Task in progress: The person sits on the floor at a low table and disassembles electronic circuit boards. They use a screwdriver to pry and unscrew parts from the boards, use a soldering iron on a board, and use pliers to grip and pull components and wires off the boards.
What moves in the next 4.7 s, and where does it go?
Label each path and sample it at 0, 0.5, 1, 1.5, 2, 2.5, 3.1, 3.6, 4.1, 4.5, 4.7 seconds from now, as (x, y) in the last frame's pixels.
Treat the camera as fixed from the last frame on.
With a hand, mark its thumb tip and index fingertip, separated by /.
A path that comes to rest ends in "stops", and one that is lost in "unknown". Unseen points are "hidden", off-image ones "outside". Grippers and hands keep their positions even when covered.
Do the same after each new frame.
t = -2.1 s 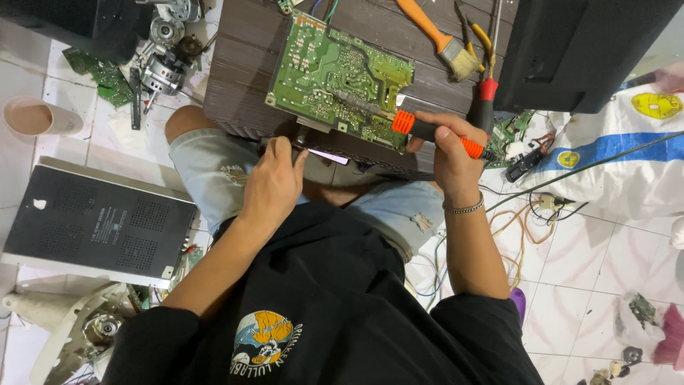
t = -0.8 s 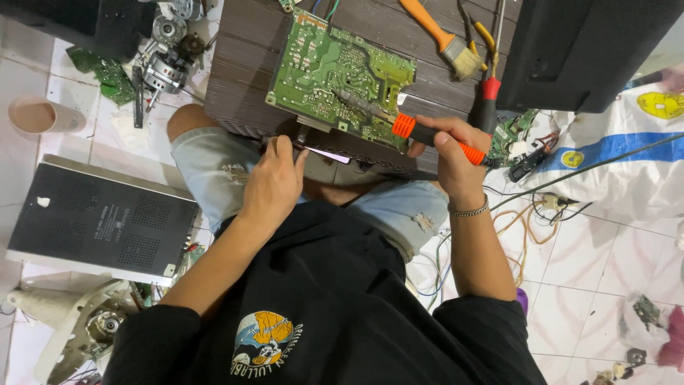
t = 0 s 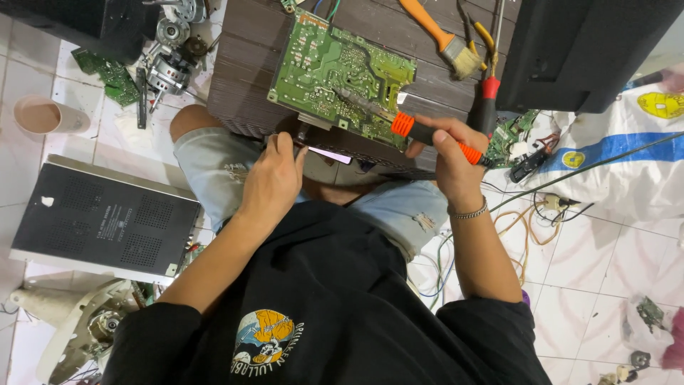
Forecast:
orange and black soldering iron: (409, 127) (407, 131) (406, 130) (409, 123) (403, 119) (403, 117) (399, 116) (399, 115) (409, 113) (412, 118) (410, 120)
right hand: (435, 135)/(414, 117) (430, 141)/(412, 122) (430, 140)/(412, 121) (441, 130)/(420, 113) (434, 122)/(412, 104) (434, 121)/(412, 104) (428, 120)/(406, 105) (429, 116)/(407, 103) (443, 116)/(418, 100) (444, 123)/(421, 104) (440, 126)/(418, 108)

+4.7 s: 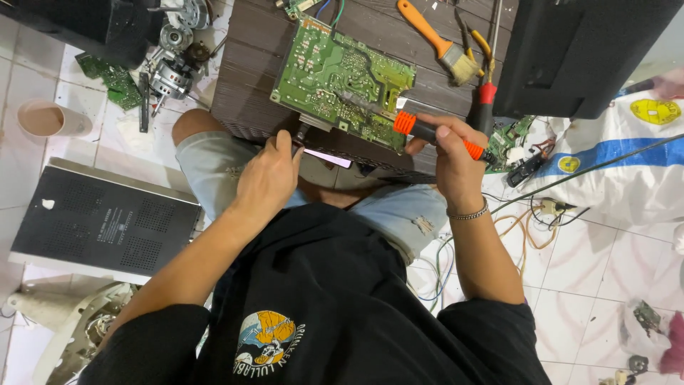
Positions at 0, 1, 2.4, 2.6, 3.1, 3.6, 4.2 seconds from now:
left hand: (302, 149)/(284, 144) (309, 155)/(285, 151) (309, 151)/(295, 155) stops
right hand: (441, 131)/(419, 113) (438, 135)/(418, 118) (442, 136)/(424, 119) (438, 136)/(423, 120) (438, 141)/(421, 125) stops

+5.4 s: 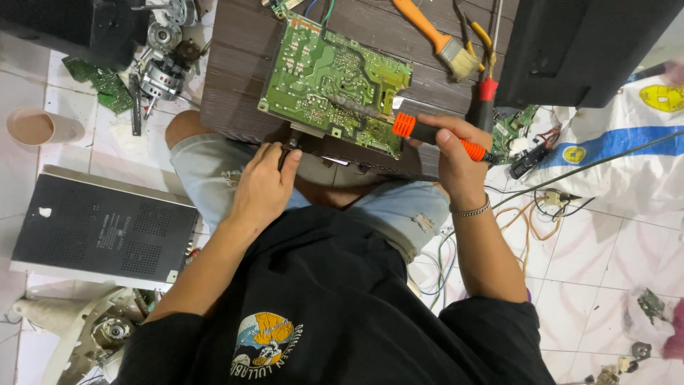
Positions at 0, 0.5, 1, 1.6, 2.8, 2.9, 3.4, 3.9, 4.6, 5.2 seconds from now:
orange and black soldering iron: (411, 127) (412, 135) (411, 136) (407, 133) (407, 131) (408, 132) (412, 122) (408, 98) (393, 101) (411, 112)
circuit board with green underside and brown top: (336, 87) (333, 87) (335, 87) (338, 87) (337, 90) (338, 90) (341, 89) (371, 76) (355, 85) (354, 81)
dark-handled pliers: (287, 151) (287, 150) (287, 151) (286, 149) (285, 148) (287, 148) (286, 143) (293, 139) (288, 141) (290, 136)
left hand: (300, 152)/(285, 155) (299, 152)/(285, 153) (299, 151)/(285, 155) (299, 151)/(284, 155) (298, 148)/(284, 151) (298, 147)/(285, 151) (300, 145)/(286, 147) (306, 142)/(293, 139) (299, 142)/(287, 141) (301, 137)/(286, 142)
right hand: (435, 135)/(417, 122) (435, 145)/(417, 128) (436, 146)/(417, 129) (432, 142)/(414, 129) (427, 141)/(412, 124) (428, 141)/(414, 125) (434, 134)/(417, 116) (389, 146)/(409, 106) (394, 131)/(400, 100) (440, 120)/(425, 103)

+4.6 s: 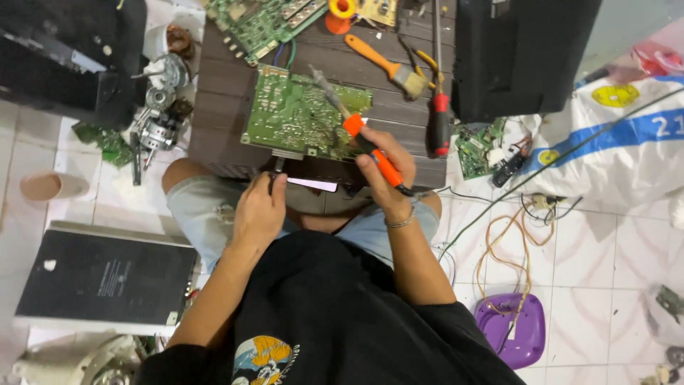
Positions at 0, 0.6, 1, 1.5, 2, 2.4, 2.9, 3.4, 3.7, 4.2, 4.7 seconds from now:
orange and black soldering iron: (358, 129) (377, 138) (567, 128) (441, 127) (439, 124) (456, 144) stops
circuit board with green underside and brown top: (307, 115) (309, 113) (359, 101) (346, 100) (332, 90) (345, 93) (345, 93) (345, 93) (360, 85) (364, 4) outside
dark-handled pliers: (275, 175) (277, 171) (261, 172) (232, 176) (240, 158) (263, 165) (282, 147) (306, 133) (320, 132) (349, 105) (347, 80)
left hand: (284, 174)/(275, 176) (285, 171)/(275, 177) (270, 175)/(267, 179) (237, 177)/(239, 192) (241, 161)/(246, 183) (260, 164)/(265, 165) (283, 178)/(268, 152) (304, 101)/(285, 41) (344, 112)/(341, 65) outside outside
right hand: (360, 154)/(362, 127) (400, 140)/(387, 128) (567, 136)/(574, 137) (461, 136)/(448, 135) (471, 147)/(463, 141) (323, 192)/(320, 168) (287, 159)/(282, 137) (307, 149)/(297, 137) (301, 142)/(305, 124) (330, 128)/(342, 86) (340, 103)/(345, 64)

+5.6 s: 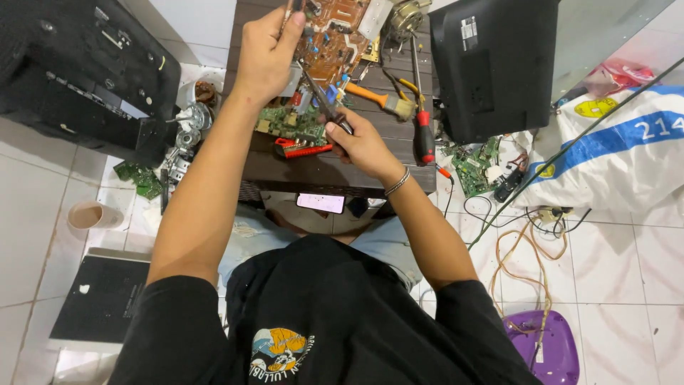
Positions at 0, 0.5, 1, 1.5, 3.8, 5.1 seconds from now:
circuit board with green underside and brown top: (337, 37) (334, 36) (329, 34) (321, 43) hidden hidden
dark-handled pliers: (329, 110) (338, 106) (341, 111) (336, 134) (363, 121) (363, 121)
yellow-handled cutting pliers: (402, 84) (402, 84) (402, 84) (402, 84) (349, 91) (333, 68)
left hand: (298, 19)/(291, 41) (301, 20)/(304, 33) (296, 23)/(301, 23) (280, 26)/(287, 32) unknown
right hand: (329, 126)/(325, 118) (338, 124)/(341, 103) (339, 129)/(335, 108) (347, 120)/(327, 119) (348, 86)/(350, 84) (333, 68)/(335, 92)

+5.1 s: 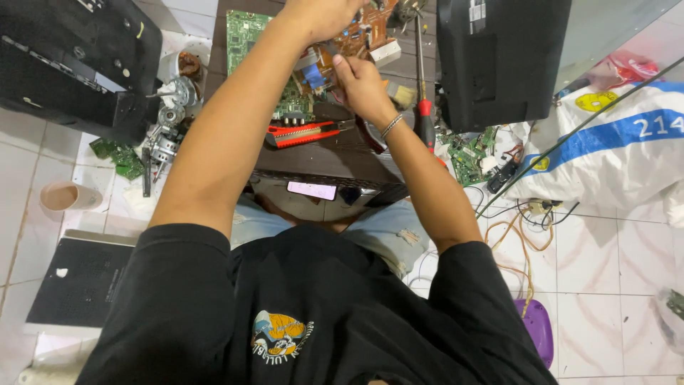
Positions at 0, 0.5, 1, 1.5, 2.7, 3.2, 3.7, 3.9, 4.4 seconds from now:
circuit board with green underside and brown top: hidden hidden (356, 36) (356, 44) (356, 40) (332, 47) (307, 54) (296, 57) (296, 57)
yellow-handled cutting pliers: (338, 59) (325, 67) (339, 84) (336, 91) (328, 72) (360, 84) (383, 98) (376, 90) (383, 83)
right hand: (338, 58)/(339, 84) (328, 72)/(341, 91) (336, 75)/(342, 91) (334, 79)/(340, 93) (332, 69)/(348, 73) (367, 80)/(372, 104) (383, 103)/(383, 130) (377, 101)/(379, 114) (381, 89)/(391, 97)

